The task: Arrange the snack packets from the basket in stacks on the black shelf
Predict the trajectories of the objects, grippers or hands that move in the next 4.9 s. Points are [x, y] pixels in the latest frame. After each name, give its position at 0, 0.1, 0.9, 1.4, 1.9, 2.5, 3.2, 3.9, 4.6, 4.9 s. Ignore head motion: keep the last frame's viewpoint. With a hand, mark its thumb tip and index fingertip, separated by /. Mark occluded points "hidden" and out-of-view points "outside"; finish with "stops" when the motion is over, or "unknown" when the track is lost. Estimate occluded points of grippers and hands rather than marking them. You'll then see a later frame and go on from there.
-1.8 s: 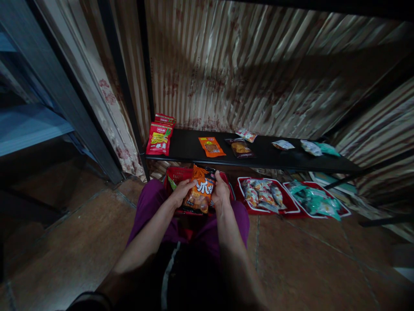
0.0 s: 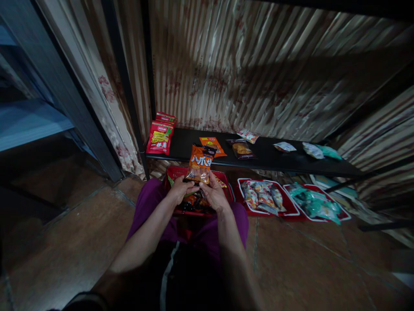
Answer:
orange and black snack packet: [201, 164] [200, 164] [205, 162] [193, 161] [196, 183] [198, 188] [198, 186] [195, 174] [192, 167] [200, 166]
left hand: [197, 183]/[192, 177] [196, 183]/[192, 177] [196, 177]/[195, 162] [197, 166]/[192, 158] [193, 180]/[195, 174] [194, 170]/[195, 168] [198, 181]/[197, 179] [198, 179]/[194, 174] [193, 168]/[193, 167] [196, 169]/[197, 166]
right hand: [200, 183]/[206, 169] [200, 185]/[206, 169] [202, 184]/[209, 169] [192, 186]/[193, 172] [213, 172]/[212, 167] [209, 174]/[210, 171] [212, 171]/[211, 170] [203, 177]/[205, 173] [190, 184]/[198, 169] [198, 179]/[205, 170]

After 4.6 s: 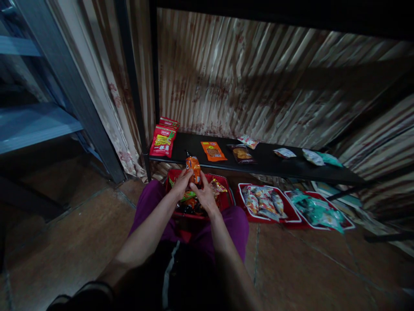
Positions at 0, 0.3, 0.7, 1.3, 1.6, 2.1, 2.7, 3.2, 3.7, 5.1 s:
orange and black snack packet: [193, 168] [201, 168] [201, 168] [203, 179] [204, 182] [201, 185] [205, 185] [199, 167] [194, 145] [185, 130]
left hand: [194, 169]/[194, 169] [197, 170]/[198, 168] [196, 170]/[196, 171] [198, 182]/[198, 178] [201, 184]/[199, 181] [202, 186]/[200, 181] [202, 193]/[202, 185] [196, 170]/[194, 168] [190, 152]/[188, 147] [184, 141]/[183, 134]
right hand: [191, 185]/[199, 171] [199, 180]/[205, 172] [211, 177]/[204, 176] [210, 177]/[211, 174] [212, 178]/[211, 179] [214, 176]/[210, 179] [218, 176]/[214, 179] [202, 176]/[205, 172] [196, 150]/[199, 147] [189, 134]/[191, 134]

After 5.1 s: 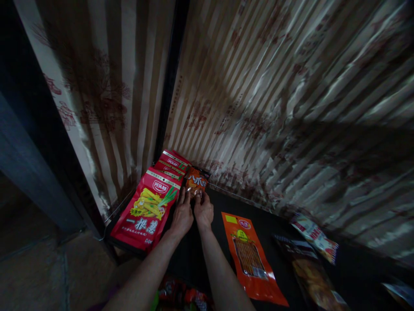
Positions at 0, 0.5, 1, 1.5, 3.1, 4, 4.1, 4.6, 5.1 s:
left hand: [188, 207]/[189, 191] [189, 205]/[189, 191] [189, 204]/[190, 192] [195, 231]/[205, 220] outside outside outside outside outside
right hand: [200, 196]/[203, 192] [198, 196]/[204, 188] [196, 197]/[202, 188] [203, 241]/[202, 223] outside unknown

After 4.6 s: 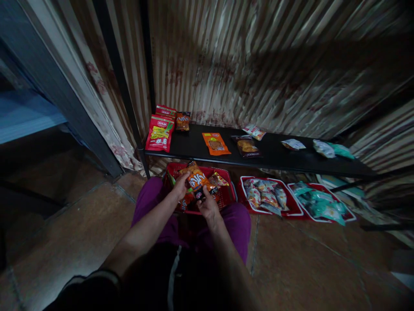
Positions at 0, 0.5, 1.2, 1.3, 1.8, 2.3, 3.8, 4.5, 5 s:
orange and black snack packet: [197, 181] [206, 179] [201, 183] [198, 180] [201, 173] [196, 175] [199, 174] [205, 183] [196, 173]
left hand: [190, 172]/[191, 175] [186, 178]/[190, 179] [201, 190]/[199, 183] [198, 185]/[196, 178] [197, 162]/[195, 161] [191, 146]/[190, 155] [199, 181]/[196, 174] [201, 191]/[201, 182] [195, 181]/[193, 175]
right hand: [203, 185]/[200, 186] [217, 179]/[217, 177] [215, 172]/[220, 165] [215, 177]/[218, 173] [204, 189]/[210, 186] [200, 193]/[205, 186] [211, 190]/[212, 183] [219, 164]/[221, 170] [213, 175]/[211, 177]

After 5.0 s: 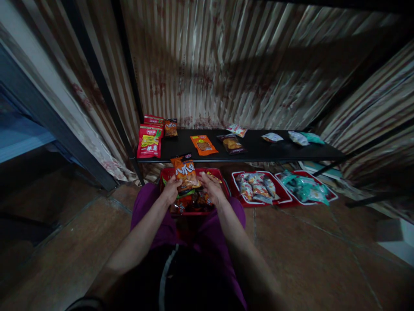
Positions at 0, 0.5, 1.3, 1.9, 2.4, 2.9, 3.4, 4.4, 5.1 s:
orange and black snack packet: [186, 173] [187, 173] [191, 179] [190, 180] [190, 180] [191, 177] [187, 177] [185, 184] [190, 183]
right hand: [201, 172]/[200, 174] [200, 184]/[201, 181] [207, 182]/[210, 185] [204, 184]/[205, 180] [200, 185]/[200, 184] [200, 186]/[198, 180] [197, 196]/[187, 187] [194, 190]/[191, 185] [197, 190]/[197, 184]

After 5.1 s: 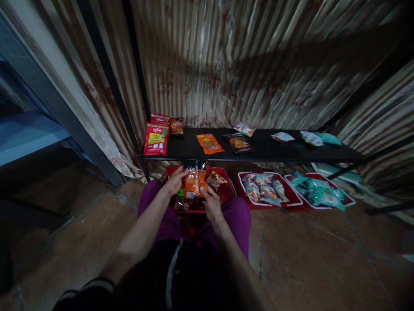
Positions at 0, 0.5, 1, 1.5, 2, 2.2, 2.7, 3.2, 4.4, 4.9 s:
orange and black snack packet: [195, 181] [202, 178] [198, 177] [201, 187] [197, 183] [193, 179] [192, 179] [192, 179] [195, 179] [196, 179]
left hand: [191, 171]/[190, 167] [197, 187]/[196, 177] [195, 185]/[193, 179] [195, 193]/[194, 185] [192, 189]/[190, 183] [191, 185]/[188, 181] [188, 181]/[186, 180] [190, 182]/[187, 180] [194, 190]/[191, 179] [192, 187]/[194, 181]
right hand: [201, 187]/[201, 182] [206, 185]/[207, 182] [205, 186]/[205, 182] [213, 175]/[216, 173] [207, 174]/[208, 173] [200, 183]/[202, 179] [195, 192]/[197, 182] [196, 193]/[198, 180] [200, 195]/[199, 179] [201, 188]/[201, 181]

